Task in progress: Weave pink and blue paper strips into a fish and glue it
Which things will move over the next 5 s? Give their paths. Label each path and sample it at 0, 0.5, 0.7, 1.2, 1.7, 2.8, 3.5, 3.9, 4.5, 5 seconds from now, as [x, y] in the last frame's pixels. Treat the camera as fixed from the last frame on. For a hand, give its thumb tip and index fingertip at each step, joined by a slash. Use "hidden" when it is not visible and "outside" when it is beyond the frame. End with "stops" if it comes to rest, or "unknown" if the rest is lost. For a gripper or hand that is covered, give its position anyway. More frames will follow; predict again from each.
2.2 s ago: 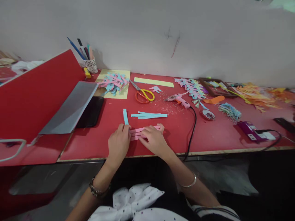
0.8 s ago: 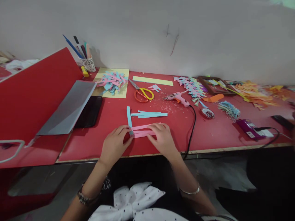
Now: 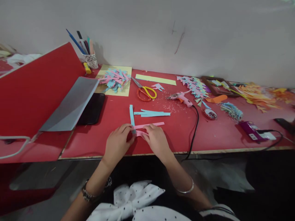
right hand: [141, 133]/[142, 132] [144, 131]/[143, 133] [142, 129]/[142, 131] [142, 130]/[140, 132] [139, 130]/[138, 125] [138, 133]/[135, 127] [150, 136]/[149, 129] [146, 135]/[145, 133] [153, 133]/[151, 130] [154, 135]/[154, 133]

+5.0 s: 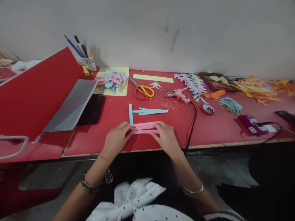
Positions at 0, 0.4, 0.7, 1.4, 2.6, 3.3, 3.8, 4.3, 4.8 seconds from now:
right hand: [152, 132]/[152, 130] [149, 124]/[147, 123] [132, 122]/[129, 120] [155, 131]/[153, 125] [142, 122]/[141, 126] [145, 124]/[142, 120] [149, 122]/[147, 125] [148, 121]/[149, 123] [144, 114]/[142, 118]

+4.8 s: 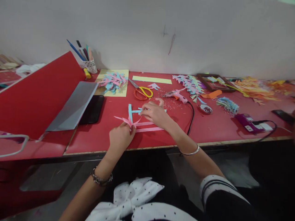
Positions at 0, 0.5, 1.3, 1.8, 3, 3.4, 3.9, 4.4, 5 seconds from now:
light blue paper strip: [150, 110] [150, 110] [150, 110] [149, 111] [164, 79] [180, 69] [141, 123] [140, 131] [137, 133]
right hand: [143, 114]/[140, 117] [130, 117]/[130, 121] [132, 119]/[131, 122] [151, 113]/[149, 110] [161, 82]/[159, 85] [166, 70]/[159, 70] [145, 131]/[140, 130] [142, 136]/[136, 138] [139, 137]/[134, 140]

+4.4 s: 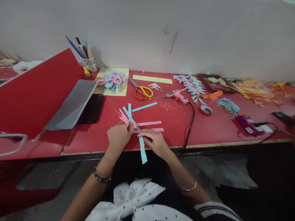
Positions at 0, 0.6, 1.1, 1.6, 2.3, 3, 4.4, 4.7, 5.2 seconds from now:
light blue paper strip: [139, 132] [137, 134] [138, 134] [136, 133] [137, 138] [140, 136] [139, 136] [137, 126] [134, 120]
left hand: [128, 123]/[125, 130] [128, 122]/[124, 131] [127, 121]/[123, 131] [128, 121]/[123, 131] [130, 130]/[128, 129] [137, 129]/[135, 129] [130, 123]/[129, 129] stops
right hand: [142, 137]/[135, 138] [139, 137]/[133, 140] [141, 136]/[136, 139] [139, 137]/[135, 140] [139, 141]/[134, 142] [151, 127]/[148, 123] [145, 154]/[138, 145] [139, 132]/[138, 135] [137, 116]/[136, 110]

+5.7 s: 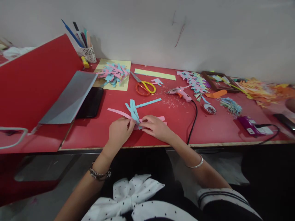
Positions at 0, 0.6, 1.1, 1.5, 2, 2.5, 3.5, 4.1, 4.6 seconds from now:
left hand: [131, 120]/[129, 126] [131, 120]/[129, 127] [133, 127]/[135, 125] [132, 128]/[135, 124] [135, 127]/[135, 127] [136, 132]/[138, 129] [135, 133]/[139, 130] stops
right hand: [141, 129]/[138, 127] [139, 128]/[141, 129] [138, 130]/[138, 132] [140, 130]/[138, 129] [139, 129]/[137, 129] [141, 125]/[136, 121] [136, 108]/[137, 109] [135, 113]/[135, 110] [135, 114]/[137, 113]

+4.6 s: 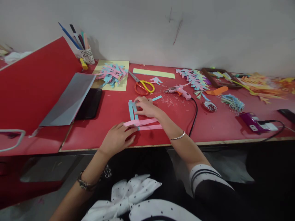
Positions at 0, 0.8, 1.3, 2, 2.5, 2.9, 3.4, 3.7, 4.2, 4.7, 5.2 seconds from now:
left hand: [133, 134]/[137, 130] [134, 136]/[138, 131] [139, 143]/[139, 130] [138, 145]/[138, 130] [139, 143]/[138, 130] [139, 141]/[138, 130] [141, 128]/[136, 124] [137, 120]/[134, 122] [136, 119]/[134, 124] [137, 120]/[136, 123] [139, 121]/[136, 124]
right hand: [134, 114]/[136, 113] [149, 128]/[145, 125] [146, 132]/[144, 127] [148, 126]/[150, 124] [154, 119]/[151, 121] [145, 117]/[145, 108] [144, 115]/[141, 114] [144, 114]/[140, 105] [154, 118]/[151, 119] [152, 117]/[151, 119] [147, 111]/[144, 115]

